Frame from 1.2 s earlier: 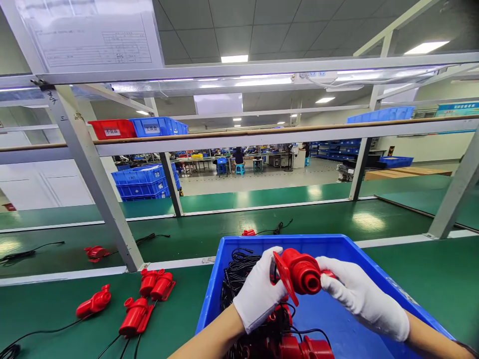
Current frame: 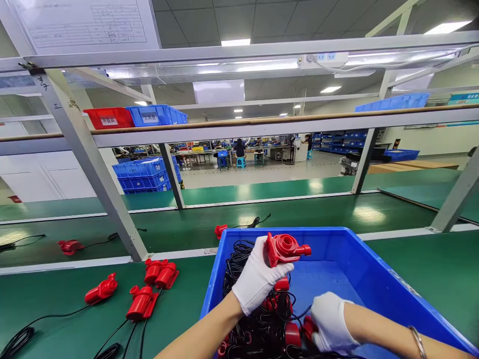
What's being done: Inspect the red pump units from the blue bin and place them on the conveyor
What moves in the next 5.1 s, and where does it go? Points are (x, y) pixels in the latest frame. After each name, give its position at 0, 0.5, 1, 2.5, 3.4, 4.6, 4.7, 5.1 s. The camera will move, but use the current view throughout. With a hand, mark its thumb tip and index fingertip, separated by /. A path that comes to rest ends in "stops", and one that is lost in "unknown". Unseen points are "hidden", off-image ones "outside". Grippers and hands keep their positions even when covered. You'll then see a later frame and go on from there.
red pump with black cord: (283, 248) (280, 239) (287, 240) (277, 255) (283, 164) (237, 225) stops
red pump with black cord: (309, 327) (316, 266) (316, 270) (325, 326) hidden (319, 327) (322, 322) (327, 241)
left hand: (295, 265)/(280, 245) (279, 247)/(281, 242) (280, 249)/(286, 244) (262, 239)/(291, 262) (304, 310)/(300, 274) (301, 334)/(293, 317) (299, 330)/(291, 316) (297, 328)/(292, 310)
right hand: (318, 333)/(327, 332) (322, 244)/(336, 269) (325, 244)/(336, 271) (303, 244)/(307, 269) (292, 168)/(304, 167) (325, 328)/(338, 328) (324, 312)/(339, 321) (337, 235)/(345, 251)

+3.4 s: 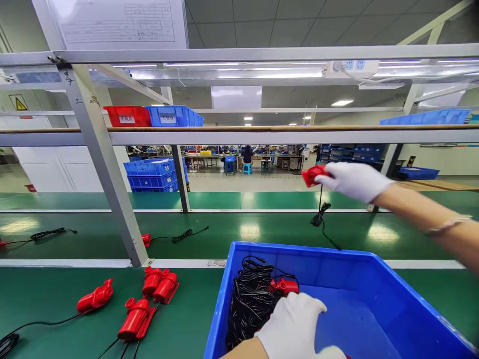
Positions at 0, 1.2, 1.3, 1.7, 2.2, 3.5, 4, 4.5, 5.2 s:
red pump with black cord: (315, 176) (272, 253) stops
red pump with black cord: hidden outside outside (358, 270) hidden (349, 243) stops
red pump with black cord: hidden outside outside hidden hidden hidden hidden (356, 305) (321, 303)
left hand: outside/(322, 307) outside outside outside/(315, 356) outside (319, 358)/(303, 355) outside unknown
right hand: (315, 180)/(326, 180) outside outside (376, 267)/(384, 286) unknown

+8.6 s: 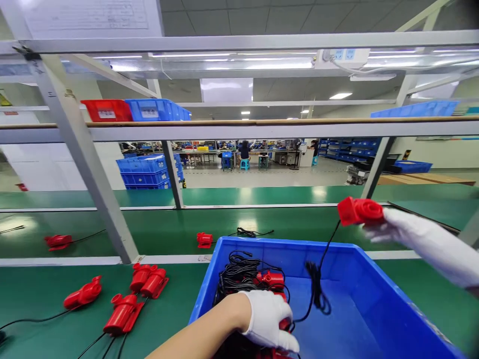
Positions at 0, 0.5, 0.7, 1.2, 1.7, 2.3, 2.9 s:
red pump with black cord: (359, 210) (352, 210) (334, 234) (205, 236) stops
left hand: outside/(284, 335) (283, 317)/(288, 319) (283, 318)/(288, 320) (302, 358)/(289, 337) (304, 358)/(287, 338) (289, 259)/(300, 265) (282, 258)/(300, 264)
right hand: (382, 210)/(364, 215) (350, 208)/(355, 215) (333, 229)/(340, 234) (328, 351)/(344, 353) outside (307, 261)/(316, 294) (327, 273)/(327, 311)

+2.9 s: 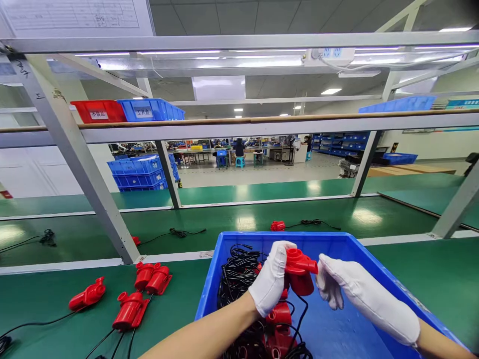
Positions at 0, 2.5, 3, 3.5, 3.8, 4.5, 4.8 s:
red pump with black cord: (298, 269) (307, 243) stops
red pump with black cord: hidden hidden hidden hidden (301, 287) (288, 260) (287, 260)
left hand: (280, 246)/(296, 252) (285, 251)/(276, 239) (286, 250)/(281, 242) (290, 257)/(285, 249) (288, 249)/(294, 259) (272, 242)/(304, 266) (269, 237)/(311, 266)
right hand: (320, 257)/(322, 291) (317, 204)/(323, 208) unknown

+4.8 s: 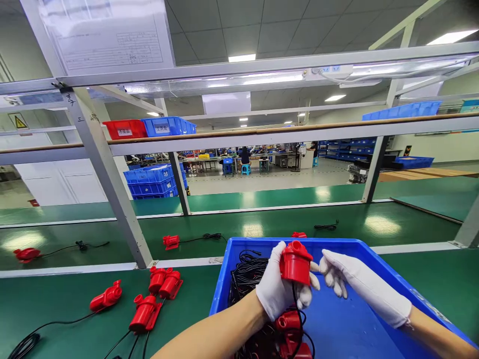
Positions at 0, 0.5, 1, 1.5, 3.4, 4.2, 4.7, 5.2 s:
red pump with black cord: (296, 263) (302, 282) (322, 275) (337, 286) (310, 235) stops
red pump with black cord: (288, 321) (288, 321) hidden hidden hidden (296, 353) (309, 271) (294, 270)
left hand: (278, 242)/(320, 270) (288, 247)/(320, 281) (326, 298)/(309, 258) (320, 291)/(326, 285) (309, 312)/(302, 316) (297, 263)/(295, 273) (295, 248)/(318, 271) (279, 239)/(319, 272)
right hand: (320, 248)/(320, 271) (320, 255)/(321, 280) (331, 260)/(337, 288) (344, 298)/(327, 288) (351, 217)/(361, 224) (299, 356)/(303, 348) (307, 249)/(326, 273) (324, 247)/(329, 271)

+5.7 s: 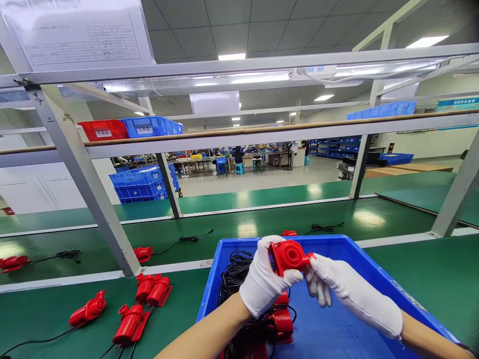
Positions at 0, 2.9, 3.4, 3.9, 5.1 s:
red pump with black cord: (289, 257) (330, 192) (334, 184) (322, 241) (322, 241)
red pump with black cord: (278, 293) (278, 293) (278, 293) (278, 293) (298, 264)
right hand: (310, 258)/(308, 283) (349, 214)/(352, 219) (372, 200)/(377, 203) unknown

